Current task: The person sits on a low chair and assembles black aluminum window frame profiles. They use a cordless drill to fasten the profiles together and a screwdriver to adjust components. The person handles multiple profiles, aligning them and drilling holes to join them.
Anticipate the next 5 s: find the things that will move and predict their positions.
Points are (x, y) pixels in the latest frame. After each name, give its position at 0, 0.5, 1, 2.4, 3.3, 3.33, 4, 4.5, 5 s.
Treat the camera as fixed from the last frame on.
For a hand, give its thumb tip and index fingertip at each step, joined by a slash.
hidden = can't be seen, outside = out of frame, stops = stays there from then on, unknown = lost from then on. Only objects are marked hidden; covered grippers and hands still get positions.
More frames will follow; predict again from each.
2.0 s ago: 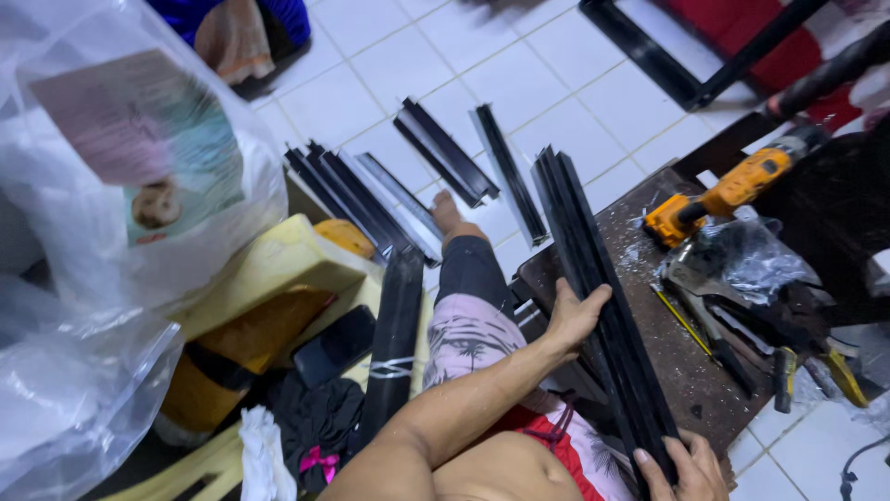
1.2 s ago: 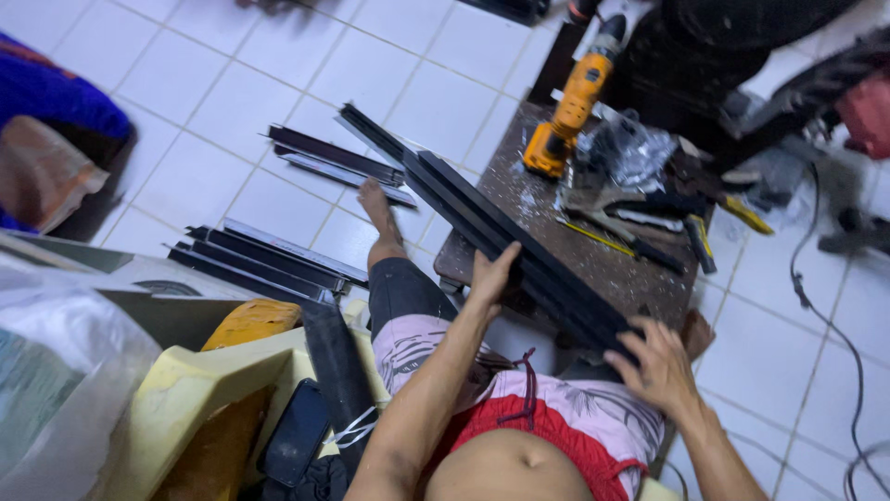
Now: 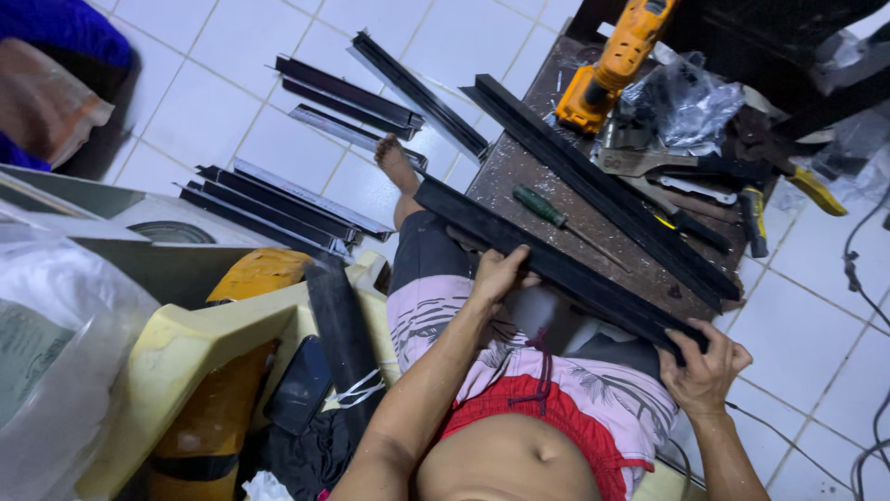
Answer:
long black aluminum profile: (562, 270) (566, 302) (579, 300) (521, 268) (587, 310) (587, 308) (585, 310) (569, 297) (559, 291)
orange cordless drill: (617, 63) (617, 63) (617, 63) (617, 63) (617, 63) (617, 63) (617, 63) (617, 63) (634, 80)
left hand: (526, 244)/(532, 255) (538, 260)/(518, 241) (542, 262)/(524, 239) (423, 235)/(459, 222) (538, 268)/(517, 273) (538, 268)/(517, 274) (530, 265)/(505, 277) (538, 268)/(503, 273) (538, 261)/(494, 271)
right hand: (663, 351)/(671, 330) (670, 394)/(669, 385) (684, 387)/(680, 385) (690, 368)/(681, 337) (711, 379)/(719, 367) (711, 379)/(719, 368) (715, 361)/(723, 350) (592, 152)/(670, 95) (635, 88)/(651, 72)

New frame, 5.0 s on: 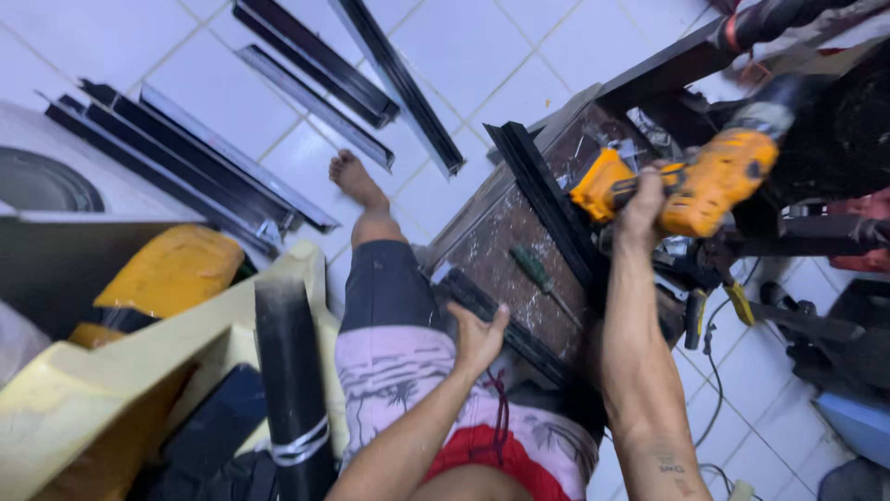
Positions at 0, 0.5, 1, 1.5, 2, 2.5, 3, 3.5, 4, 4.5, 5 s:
orange cordless drill: (691, 181) (540, 318) (456, 299) (450, 298) (428, 295) (435, 306) (408, 317) (394, 330) (389, 335) stops
left hand: (506, 300)/(453, 294) (500, 296)/(468, 298) (504, 299)/(473, 303) (505, 304)/(475, 302) (507, 304)/(475, 303) (503, 308)/(475, 306) (502, 311)/(476, 304) (496, 317)/(472, 300) (501, 305)/(473, 303) stops
right hand: (653, 161)/(672, 150) (610, 349)/(610, 290) (552, 339)/(557, 298) (544, 335)/(541, 299) (532, 324)/(536, 295) (538, 336)/(539, 298) (520, 338)/(518, 305) (509, 350)/(511, 314) (507, 346)/(516, 314) (503, 347)/(513, 317) (510, 344)/(511, 315)

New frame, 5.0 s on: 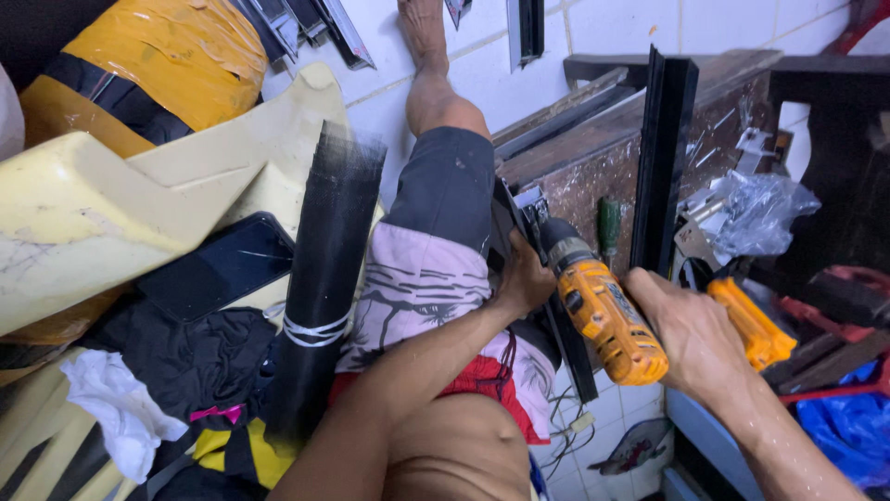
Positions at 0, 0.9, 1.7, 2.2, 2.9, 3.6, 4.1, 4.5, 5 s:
long black aluminum profile: (559, 301) (560, 291) (559, 299) (541, 278) (560, 297) (578, 302) (561, 280) (555, 306) (545, 251)
orange cordless drill: (626, 317) (640, 324) (628, 337) (617, 331) (628, 306) (630, 464) (611, 481) (588, 466) (612, 483)
left hand: (556, 256)/(528, 233) (548, 261)/(527, 230) (561, 266)/(523, 232) (574, 267)/(532, 234) (553, 263)/(511, 224) (574, 226)/(522, 171) (546, 203)/(560, 170) (567, 368)/(598, 337) (556, 310)/(583, 301)
right hand: (625, 325)/(642, 299) (633, 339)/(631, 313) (616, 341)/(635, 314) (605, 336)/(631, 314) (620, 320)/(650, 302) (602, 471)/(631, 453) (591, 486)/(612, 472) (568, 474)/(586, 460) (588, 495)/(608, 479)

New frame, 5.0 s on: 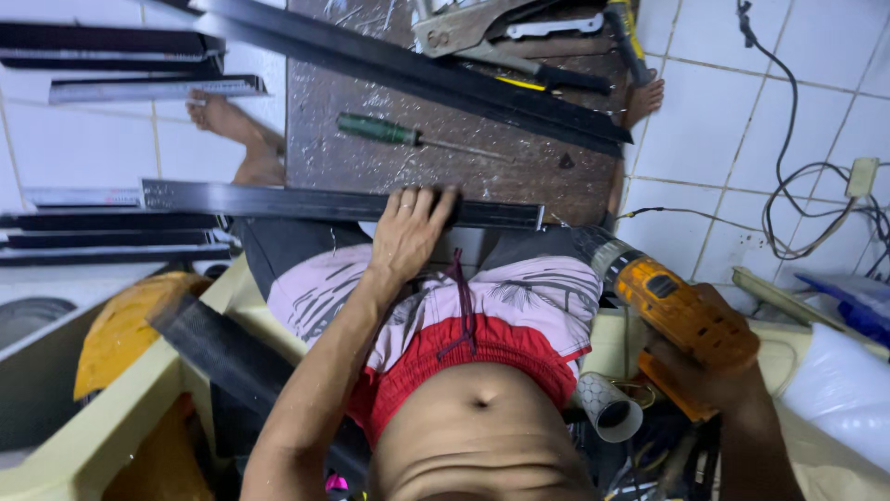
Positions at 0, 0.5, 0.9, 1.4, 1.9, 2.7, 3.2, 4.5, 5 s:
long black aluminum profile: (342, 205) (331, 200) (329, 199) (321, 215) (326, 210) (331, 204) (336, 194) (328, 196) (327, 197)
orange cordless drill: (679, 315) (641, 283) (637, 285) (620, 313) (646, 298) (632, 282) (609, 297) (626, 287) (614, 285)
left hand: (436, 219)/(450, 187) (433, 212)/(456, 188) (439, 211)/(458, 187) (478, 215)/(485, 198) (481, 212)/(486, 199) (482, 210)/(485, 199) (482, 209)/(486, 200) (480, 214)/(482, 199) (474, 208)/(480, 198)
right hand: (655, 348)/(669, 313) (624, 310)/(639, 277) (624, 309)/(643, 275) (610, 333)/(622, 284) (632, 323)/(648, 282) (618, 293)/(636, 268) (602, 309)/(607, 275) (612, 318)/(630, 284) (601, 308)/(621, 278)

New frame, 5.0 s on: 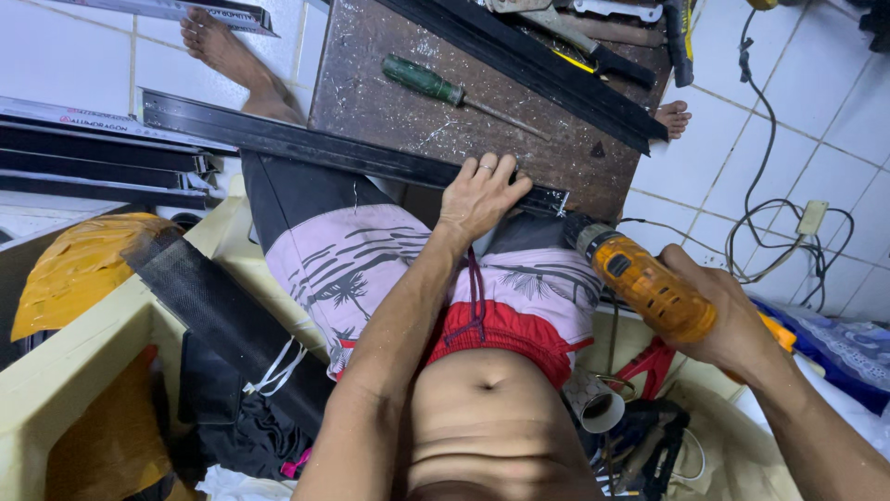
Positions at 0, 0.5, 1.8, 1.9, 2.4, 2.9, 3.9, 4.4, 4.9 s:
long black aluminum profile: (356, 156) (359, 152) (384, 150) (384, 147) (382, 160) (392, 170) (388, 152) (354, 125) (339, 99)
orange cordless drill: (659, 289) (649, 300) (673, 305) (688, 301) (715, 135) outside outside stops
left hand: (511, 191)/(519, 181) (523, 196)/(524, 183) (520, 207)/(524, 183) (519, 208)/(522, 180) (441, 193)/(454, 157) (424, 190)/(398, 185) (417, 159)/(408, 151) (383, 134)/(372, 116) (372, 94)/(353, 79)
right hand: (640, 311)/(668, 283) (638, 312)/(659, 288) (627, 304)/(642, 264) (648, 312)/(663, 270) (650, 178)/(682, 101) outside (580, 60)/(596, 27) (519, 182)/(516, 145) (519, 150)/(516, 156)

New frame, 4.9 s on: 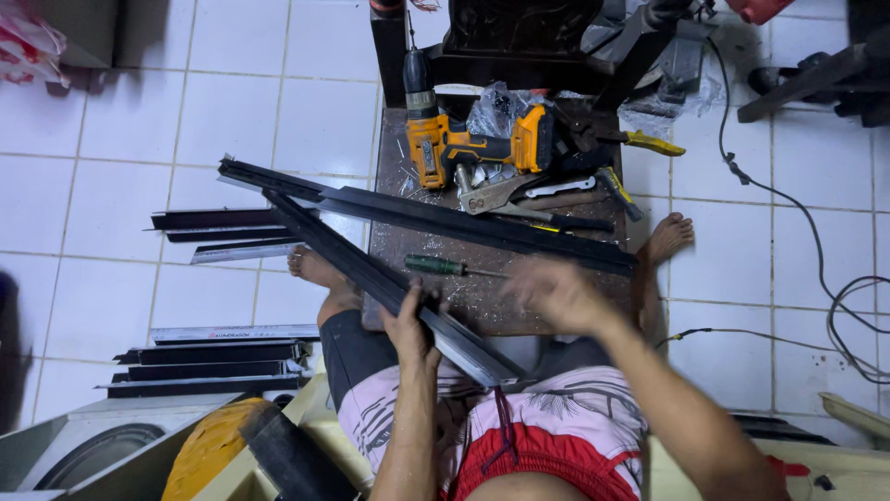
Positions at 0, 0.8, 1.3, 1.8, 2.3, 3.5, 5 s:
long black aluminum profile: (396, 292) (402, 291) (380, 229) (372, 227) (383, 245) (395, 266) (380, 236)
flat metal file: (562, 200) (593, 227) (592, 276) (511, 349) (524, 349) (511, 369) (465, 355)
left hand: (416, 285)/(405, 279) (400, 278)/(407, 274) (349, 211)/(384, 203) (354, 214)/(385, 203) (384, 250)/(409, 248) (399, 277)/(428, 257) (380, 247)/(406, 228)
right hand: (521, 300)/(521, 304) (619, 230)/(622, 214) (629, 322)/(619, 286) (578, 408)/(562, 360) (574, 396)/(550, 353) (561, 393)/(548, 361) (498, 364)/(477, 332)

